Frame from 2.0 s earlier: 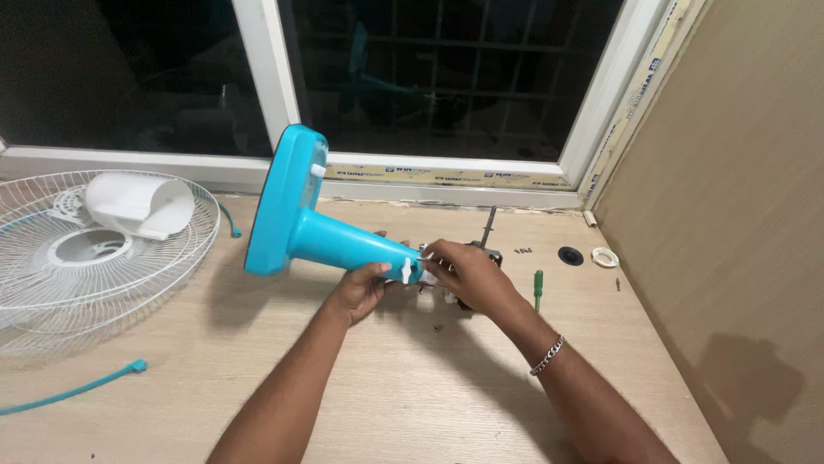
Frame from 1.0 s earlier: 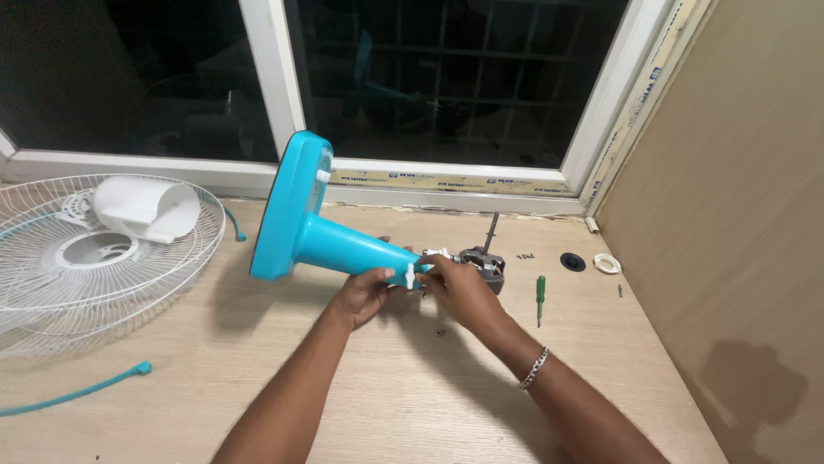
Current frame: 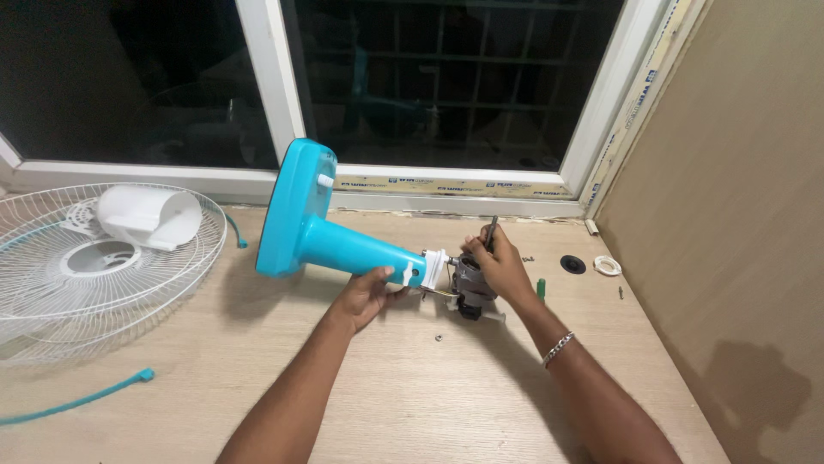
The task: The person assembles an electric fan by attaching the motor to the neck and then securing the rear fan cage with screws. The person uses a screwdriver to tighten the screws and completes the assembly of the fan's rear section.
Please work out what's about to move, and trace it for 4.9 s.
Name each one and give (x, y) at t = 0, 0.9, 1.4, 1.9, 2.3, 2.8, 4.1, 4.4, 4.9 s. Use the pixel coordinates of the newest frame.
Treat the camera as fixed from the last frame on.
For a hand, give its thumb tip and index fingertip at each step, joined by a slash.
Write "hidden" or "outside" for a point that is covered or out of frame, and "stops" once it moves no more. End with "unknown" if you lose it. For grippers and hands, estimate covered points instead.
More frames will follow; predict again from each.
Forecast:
turquoise fan stand with motor: (340, 247) (341, 246) (333, 253) (334, 251) (334, 249) (352, 230) (333, 246) (326, 245) (325, 250)
white wing bolt: (408, 273) (406, 258) (398, 261) (390, 264) (387, 272) (391, 272) hidden hidden hidden
small metal nut: (438, 338) (438, 338) (438, 338) (438, 338) (438, 338) (438, 338) (438, 338) (438, 338) (429, 309)
left hand: (391, 269)/(393, 255) (379, 257)/(385, 252) (397, 262)/(378, 250) (399, 270)/(376, 256) (399, 271)/(383, 258) (401, 276)/(391, 261) (397, 255)/(393, 261) (395, 255)/(383, 251) (371, 251)/(374, 253)
right hand: (472, 236)/(476, 243) (465, 243)/(479, 246) (451, 261)/(472, 259) (451, 263)/(473, 260) (447, 273)/(465, 270) (439, 303)/(446, 300) (438, 346)/(437, 329) (447, 340)/(464, 337) (450, 348)/(445, 343)

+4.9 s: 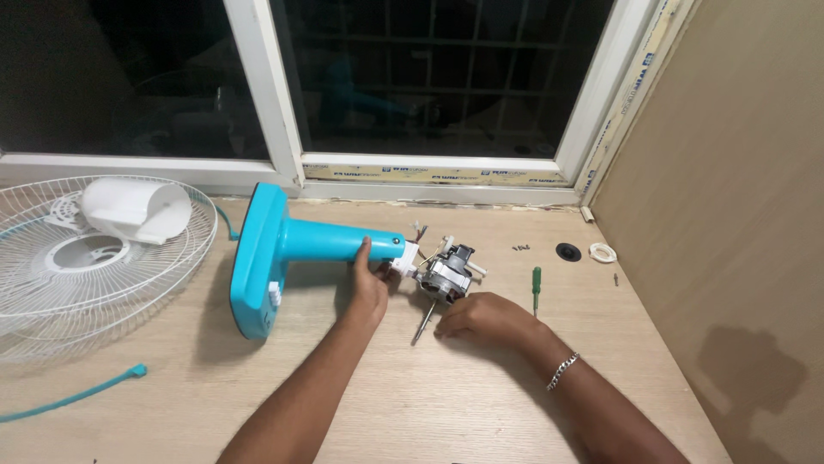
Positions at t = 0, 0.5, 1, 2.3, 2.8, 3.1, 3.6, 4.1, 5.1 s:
turquoise fan stand with motor: (319, 241) (322, 239) (324, 242) (333, 245) stops
small metal nut: (426, 300) (417, 273) (409, 247) (413, 258) (415, 256) (417, 256) (415, 254) (417, 257) (417, 262)
left hand: (366, 241)/(370, 243) (374, 243)/(370, 239) (375, 250)/(383, 249) (384, 257)/(397, 258) stops
right hand: (446, 339)/(441, 334) (439, 300)/(432, 294) (417, 255)/(411, 242) (420, 265)/(416, 252) (424, 261)/(419, 249) (420, 266)/(422, 249) (420, 273)/(421, 247) (420, 268)/(431, 252) (419, 265)/(428, 260)

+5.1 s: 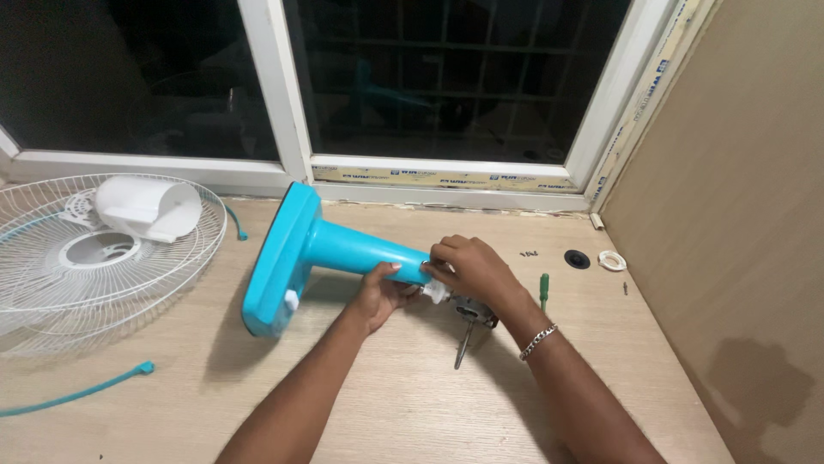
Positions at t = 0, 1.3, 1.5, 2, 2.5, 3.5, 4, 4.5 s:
right hand: (426, 270)/(436, 265) (419, 277)/(428, 269) (429, 277)/(417, 265) (419, 275)/(430, 271) (423, 275)/(428, 269) (429, 276)/(423, 267) (425, 270)/(424, 263) (421, 271)/(433, 267)

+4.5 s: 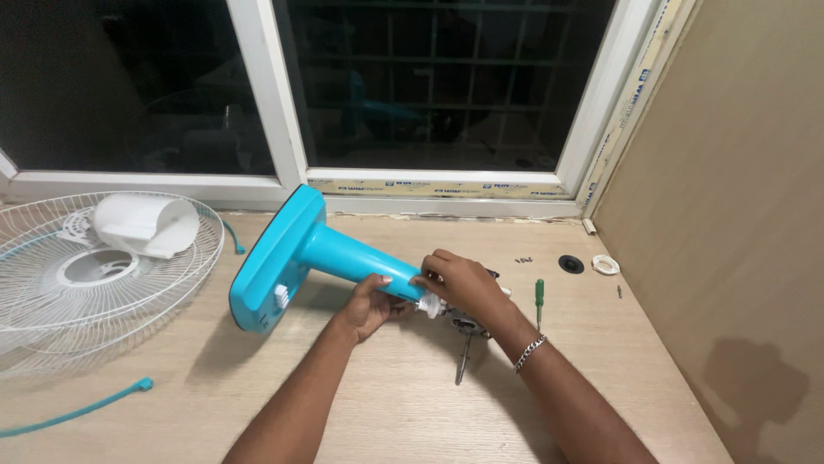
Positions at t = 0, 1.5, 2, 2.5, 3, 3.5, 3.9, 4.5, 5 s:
left hand: (387, 278)/(405, 279) (390, 269)/(408, 275) (401, 278)/(402, 257) (397, 270)/(402, 259) (381, 264)/(396, 262) (387, 270)/(401, 267) (386, 275)/(387, 259) stops
right hand: (417, 281)/(430, 277) (482, 368)/(460, 338) (471, 345)/(461, 341) (512, 257)/(500, 257) (485, 238)/(475, 253) (467, 233)/(469, 247) (441, 279)/(412, 272) (408, 281)/(416, 265) (405, 290)/(402, 269)

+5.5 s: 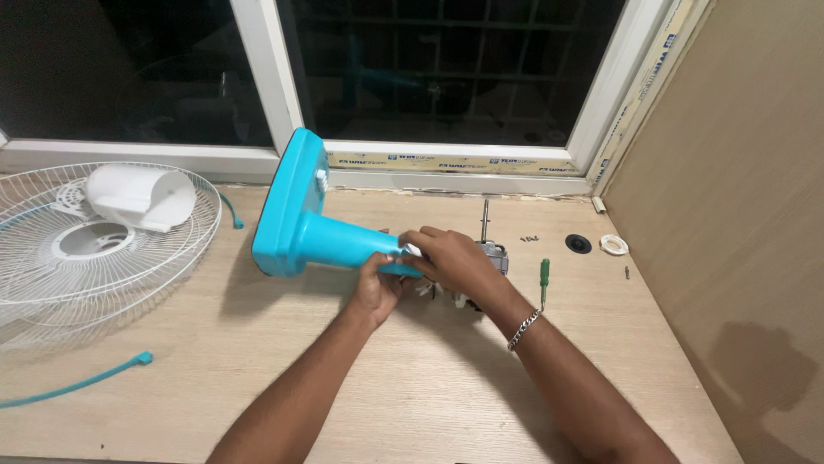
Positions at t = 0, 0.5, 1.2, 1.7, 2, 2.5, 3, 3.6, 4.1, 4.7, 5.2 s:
white wing bolt: (411, 250) (413, 260) stops
green-handled screwdriver: (543, 276) (543, 276) (543, 276) (543, 276) (543, 276) (543, 276) (543, 276) (543, 276) (543, 276) (543, 276) (553, 226)
right hand: (402, 264)/(402, 246) (401, 273)/(410, 251) (412, 272)/(411, 246) (416, 287)/(412, 257) (400, 268)/(405, 253) (403, 269)/(428, 267) (421, 279)/(425, 257) (429, 291)/(410, 257) (422, 275)/(419, 247) (529, 261)/(557, 259) (545, 233)/(554, 229)

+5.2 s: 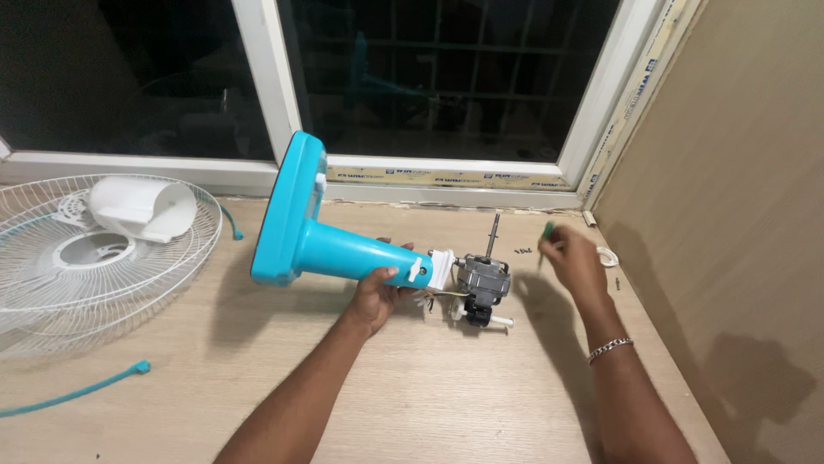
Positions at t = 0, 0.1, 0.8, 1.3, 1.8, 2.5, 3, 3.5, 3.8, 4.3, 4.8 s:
green-handled screwdriver: (547, 235) (546, 219) (447, 260) (433, 262) hidden hidden hidden hidden hidden hidden hidden
right hand: (539, 243)/(547, 239) (536, 221)/(541, 220) (439, 274)/(435, 255) (432, 278)/(421, 247) (425, 281)/(413, 267) (429, 282)/(416, 262) (421, 287)/(410, 271) (419, 286)/(411, 269) (421, 284)/(410, 264) (419, 287)/(410, 266) (424, 285)/(413, 270)

